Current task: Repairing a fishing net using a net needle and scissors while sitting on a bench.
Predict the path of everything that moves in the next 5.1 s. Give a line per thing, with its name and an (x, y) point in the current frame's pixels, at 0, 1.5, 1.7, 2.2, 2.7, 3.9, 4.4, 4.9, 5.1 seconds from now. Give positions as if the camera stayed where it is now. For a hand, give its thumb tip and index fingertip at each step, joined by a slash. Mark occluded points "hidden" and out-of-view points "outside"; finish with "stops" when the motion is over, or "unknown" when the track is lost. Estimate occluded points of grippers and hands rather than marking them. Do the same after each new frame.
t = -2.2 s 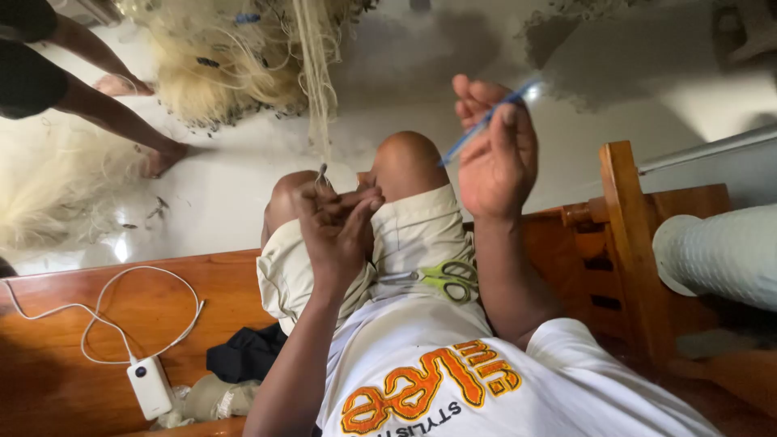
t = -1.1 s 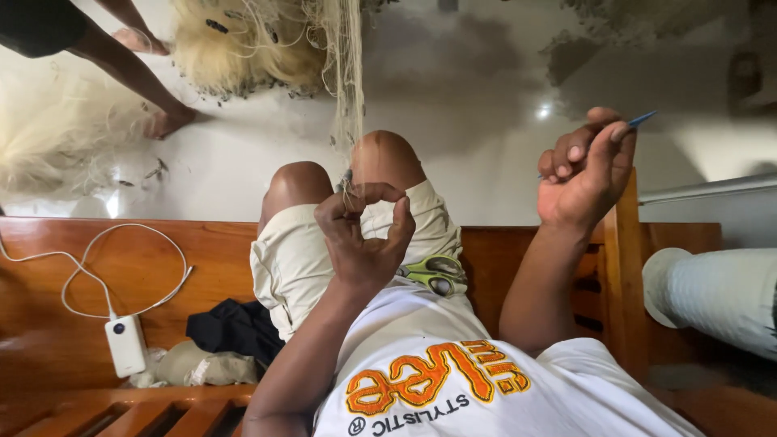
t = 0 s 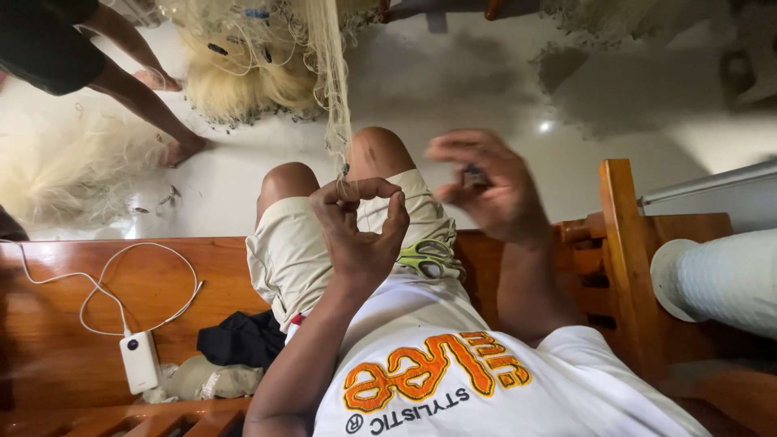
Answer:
blue net needle: (475, 174) (402, 161) (407, 159) (412, 162) (413, 169) (494, 101) (562, 100) (615, 105) (628, 106)
pale fishing net with sinkers: (334, 87) (323, 90) (330, 93) (335, 102) (333, 106) (365, 91) (357, 96) (351, 104) (355, 107)
left hand: (401, 195)/(363, 194) (338, 182)/(327, 189) (350, 183)/(335, 189) (359, 188)/(342, 197) (359, 192)/(341, 202) (398, 182)/(360, 187) (401, 186)/(367, 195) (396, 193)/(366, 207) (398, 196)/(366, 208)
right hand: (434, 199)/(435, 152) (368, 174)/(368, 173) (376, 174)/(374, 172) (379, 178)/(379, 175) (379, 187)/(379, 181) (515, 91)/(452, 100) (591, 86)/(532, 89) (659, 88)/(595, 82) (673, 90)/(608, 84)

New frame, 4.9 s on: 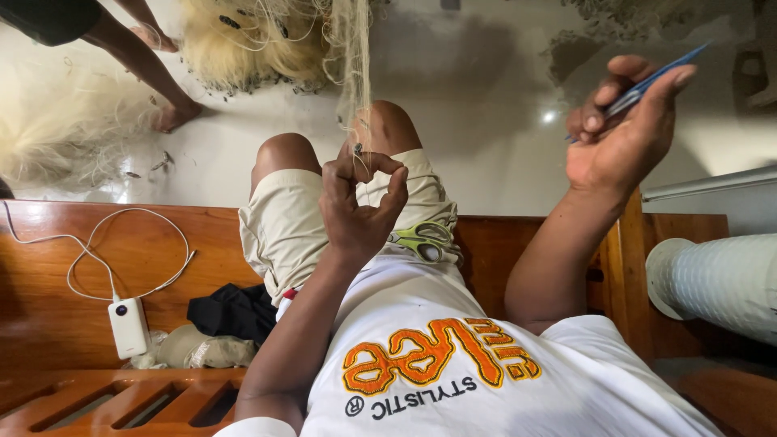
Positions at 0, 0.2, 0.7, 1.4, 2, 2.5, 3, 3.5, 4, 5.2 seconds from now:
blue net needle: (637, 92) (651, 94) (678, 104) (440, 154) (444, 143) (432, 143) (422, 147) (409, 163) (409, 164) (390, 154)
pale fishing net with sinkers: (356, 73) (359, 76) (347, 78) (352, 74) (341, 72) (349, 68) (326, 68) (326, 73) stops
left hand: (397, 173)/(365, 185) (399, 176)/(365, 186) (392, 176)/(359, 189) (400, 166)/(357, 170) (327, 153)/(329, 155) (343, 154)/(352, 126) (334, 162)/(330, 158) (333, 164)/(321, 170) (343, 159)/(325, 168) (345, 165)/(324, 176)
right hand: (688, 76)/(617, 66) (703, 79)/(631, 70) (737, 95)/(665, 77) (402, 167)/(399, 150) (401, 145)/(400, 140) (392, 145)/(392, 142) (382, 144)/(380, 139) (369, 157)/(371, 153) (363, 157)/(363, 156) (395, 148)/(378, 136)

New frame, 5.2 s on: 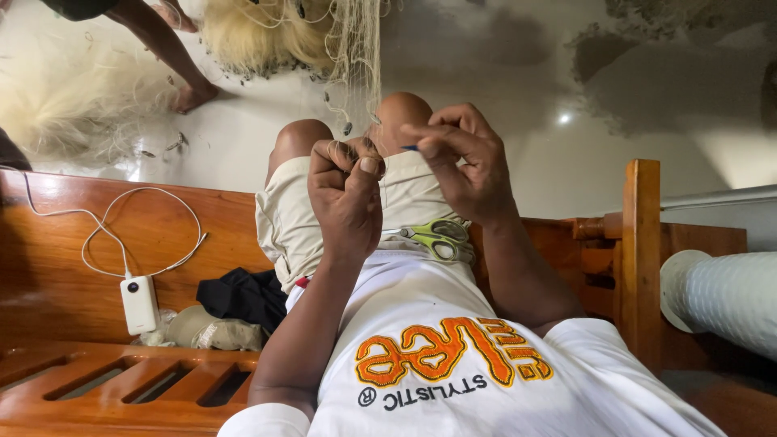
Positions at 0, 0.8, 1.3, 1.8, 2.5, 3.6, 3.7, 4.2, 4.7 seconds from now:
blue net needle: (419, 148) (401, 138) (411, 286) (429, 158) (559, 195) (453, 199) (469, 201) (454, 270) (389, 141)
pale fishing net with sinkers: (358, 66) (383, 59) (378, 53) (374, 54) (382, 57) (384, 59) (368, 60) (362, 66) (356, 64)
left hand: (372, 156)/(349, 167) (401, 150)/(376, 161) (395, 129)/(372, 142) (391, 136)/(371, 143) (394, 132)/(375, 143) (393, 142)/(376, 150) (374, 143)/(361, 148) (402, 171)/(357, 156) (334, 143)/(337, 155)
right hand: (425, 142)/(407, 129) (436, 135)/(409, 99) (393, 270)/(384, 270) (438, 167)/(431, 151) (527, 183)/(490, 202) (440, 201)/(443, 218) (450, 199)/(447, 209) (446, 298)/(412, 259) (396, 138)/(391, 129)

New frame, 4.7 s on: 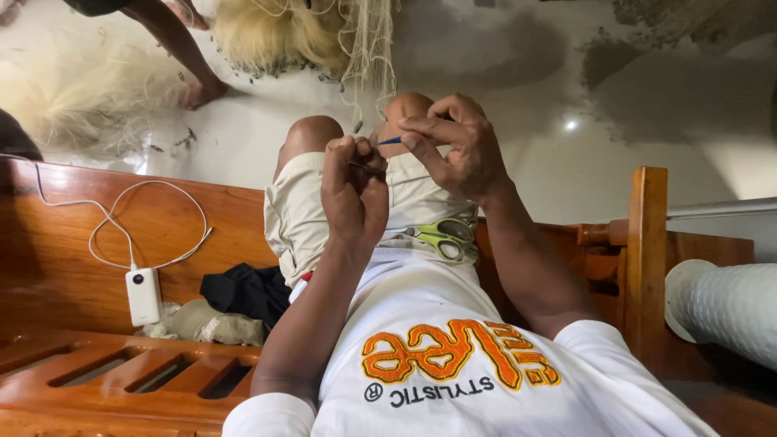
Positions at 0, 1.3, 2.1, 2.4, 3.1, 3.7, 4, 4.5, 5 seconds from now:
blue net needle: (401, 140) (517, 144) (481, 244) (485, 263) (389, 130) (364, 137) (570, 137) (480, 215) (473, 221)
pale fishing net with sinkers: (370, 63) (350, 57) (366, 60) (363, 62) (362, 55) (376, 51) (367, 54) (368, 56) (378, 37)
left hand: (345, 140)/(349, 153) (329, 136)/(342, 142) (353, 137)/(342, 153) (387, 163)/(350, 155) (341, 128)/(343, 145) (355, 130)/(359, 146) (345, 140)/(350, 150) (360, 137)/(351, 151) (366, 119)/(357, 132)
right hand: (408, 137)/(403, 127) (479, 171)/(495, 127) (447, 240)/(435, 234) (471, 278)/(440, 247) (397, 125)/(399, 118) (364, 140)/(357, 124) (576, 149)/(568, 123) (463, 222)/(462, 212) (453, 220)/(437, 214)

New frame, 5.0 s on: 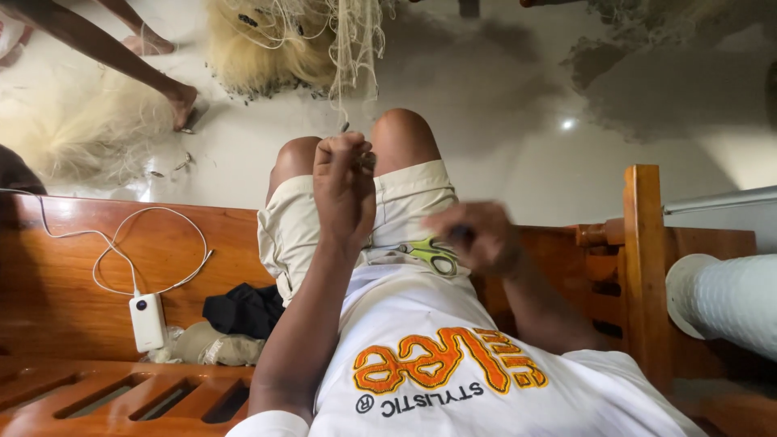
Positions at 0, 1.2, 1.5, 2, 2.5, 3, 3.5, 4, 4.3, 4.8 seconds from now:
blue net needle: (459, 233) (342, 140) (421, 79) (498, 183) (300, 134) (283, 128) (381, 117) (404, 121) (443, 104) (489, 104)
pale fishing net with sinkers: (354, 61) (341, 36) (318, 14) (315, 37) (287, 44) (276, 7) (338, 5) (371, 21) (389, 29) (409, 40)
left hand: (349, 139)/(341, 151) (338, 129)/(341, 132) (306, 117)/(309, 120) (329, 138)/(301, 135) (270, 132)/(271, 147) (260, 120)/(264, 136) (323, 119)/(325, 136) (365, 117)/(369, 126) (380, 124)/(381, 132) (397, 125)/(402, 124)
right hand: (439, 232)/(423, 227) (340, 150)/(329, 125) (410, 131)/(378, 121) (484, 215)/(456, 178) (304, 138)/(304, 127) (290, 128)/(277, 109) (379, 121)/(377, 85) (412, 118)/(405, 78) (438, 117)/(430, 101) (476, 127)/(480, 98)

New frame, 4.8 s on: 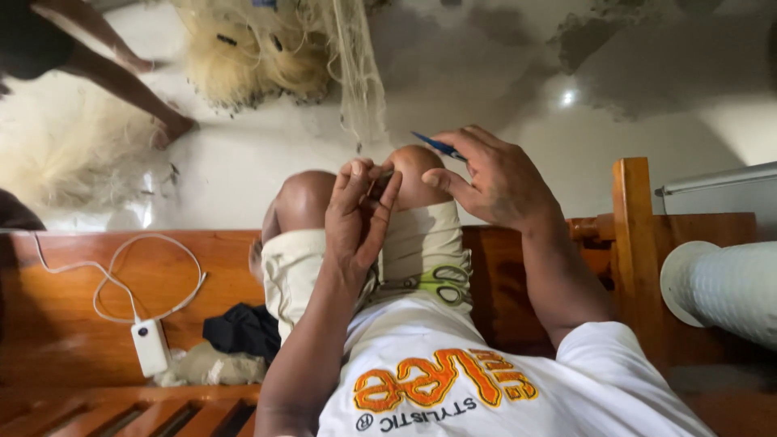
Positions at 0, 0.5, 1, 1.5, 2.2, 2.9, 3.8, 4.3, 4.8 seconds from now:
blue net needle: (442, 148) (477, 111) (383, 80) (350, 98) (393, 330) (339, 223) (318, 236) (385, 246) (468, 263)
pale fishing net with sinkers: (359, 80) (347, 84) (305, 94) (288, 100) (291, 114) (302, 123) (313, 103) (297, 119) (305, 123)
left hand: (357, 167)/(364, 164) (366, 183)/(363, 188) (338, 201)/(331, 201) (326, 207)/(320, 204) (329, 226)/(308, 216) (298, 233)/(312, 231) (324, 213)/(331, 228) (321, 224)/(312, 216) (322, 222)/(310, 218)
right hand: (430, 173)/(433, 142) (449, 128)/(437, 129) (357, 100)/(341, 91) (322, 120)/(311, 115) (373, 323)/(364, 284) (350, 216)/(347, 208) (304, 252)/(296, 243) (367, 254)/(380, 262) (423, 267)/(411, 263)

